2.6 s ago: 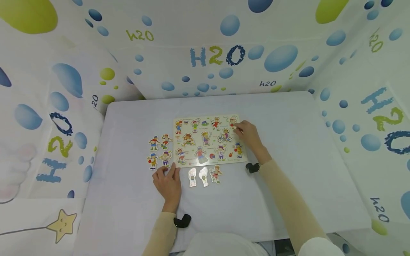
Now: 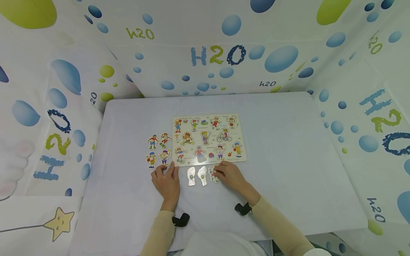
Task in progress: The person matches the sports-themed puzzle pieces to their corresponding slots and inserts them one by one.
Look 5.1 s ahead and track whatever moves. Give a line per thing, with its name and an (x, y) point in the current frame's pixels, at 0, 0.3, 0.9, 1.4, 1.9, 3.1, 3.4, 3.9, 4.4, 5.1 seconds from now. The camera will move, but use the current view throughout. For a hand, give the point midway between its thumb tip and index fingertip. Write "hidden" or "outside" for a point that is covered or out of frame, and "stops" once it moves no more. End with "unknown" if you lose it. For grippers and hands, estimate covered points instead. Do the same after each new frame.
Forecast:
soccer player puzzle piece in red shirt: (214, 175) (214, 175) (213, 174) (218, 139) (216, 126) (216, 125) stops
right hand: (209, 172) (209, 172) (208, 169) (212, 136) (212, 124) (210, 122) (209, 122) (210, 123) (213, 121) (206, 144)

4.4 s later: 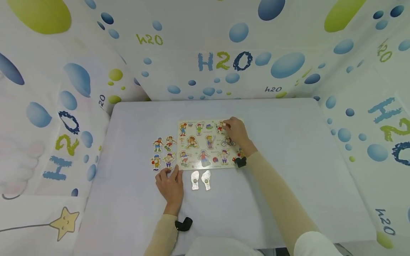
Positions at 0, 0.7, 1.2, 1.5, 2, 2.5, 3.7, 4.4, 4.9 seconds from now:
puzzle piece of child in green outfit: (206, 179) (206, 179) (206, 179) (206, 179) (206, 180) (206, 179) (205, 143) (202, 128) (200, 129)
right hand: (218, 125) (211, 148) (201, 170) (201, 178) (200, 181) (200, 181) (199, 142) (196, 125) (194, 126)

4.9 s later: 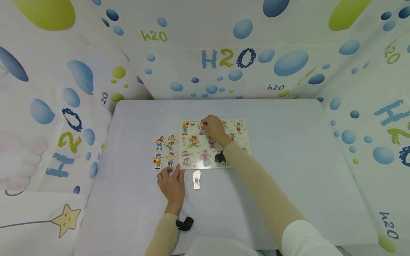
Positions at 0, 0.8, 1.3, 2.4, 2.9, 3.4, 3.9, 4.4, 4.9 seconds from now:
left hand: (175, 166) (175, 167) (175, 167) (175, 167) (176, 166) (175, 166) (176, 166) (176, 166) (189, 176)
right hand: (197, 125) (196, 127) (195, 128) (200, 129) (223, 139) (246, 158) (245, 159) unknown

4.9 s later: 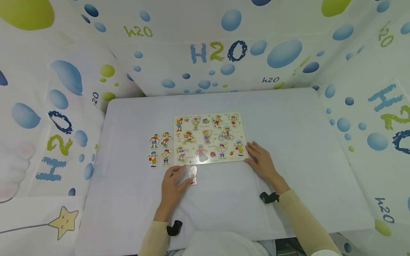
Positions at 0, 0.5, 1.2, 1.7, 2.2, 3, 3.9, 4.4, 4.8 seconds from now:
basketball player puzzle piece: (193, 175) (193, 175) (193, 175) (193, 175) (193, 176) (177, 145) (180, 126) stops
left hand: (184, 173) (191, 177) (190, 176) (190, 176) (190, 176) (174, 144) (177, 123) stops

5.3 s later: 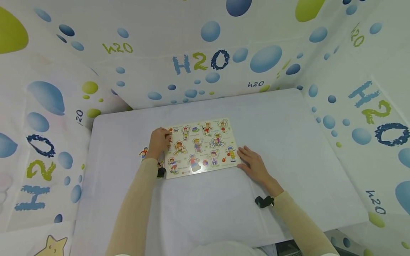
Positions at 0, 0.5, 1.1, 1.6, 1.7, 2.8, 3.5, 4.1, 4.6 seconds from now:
puzzle piece of child with purple cap and shorts: (157, 169) (157, 169) (157, 169) (157, 169) (157, 169) (158, 170) (157, 170) (165, 161) (199, 154)
left hand: (166, 134) (166, 135) (153, 141) (149, 161) (149, 162) (152, 170) (153, 170) (161, 161) (195, 154)

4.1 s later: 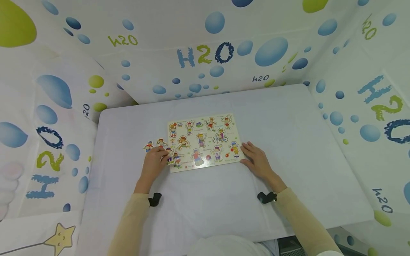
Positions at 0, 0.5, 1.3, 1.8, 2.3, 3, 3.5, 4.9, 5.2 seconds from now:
puzzle piece of child with purple cap and shorts: (168, 156) (202, 149) (218, 152) stops
left hand: (165, 155) (199, 149) (213, 151) (213, 153) (214, 154) (214, 154) (213, 154) (145, 166) (145, 167)

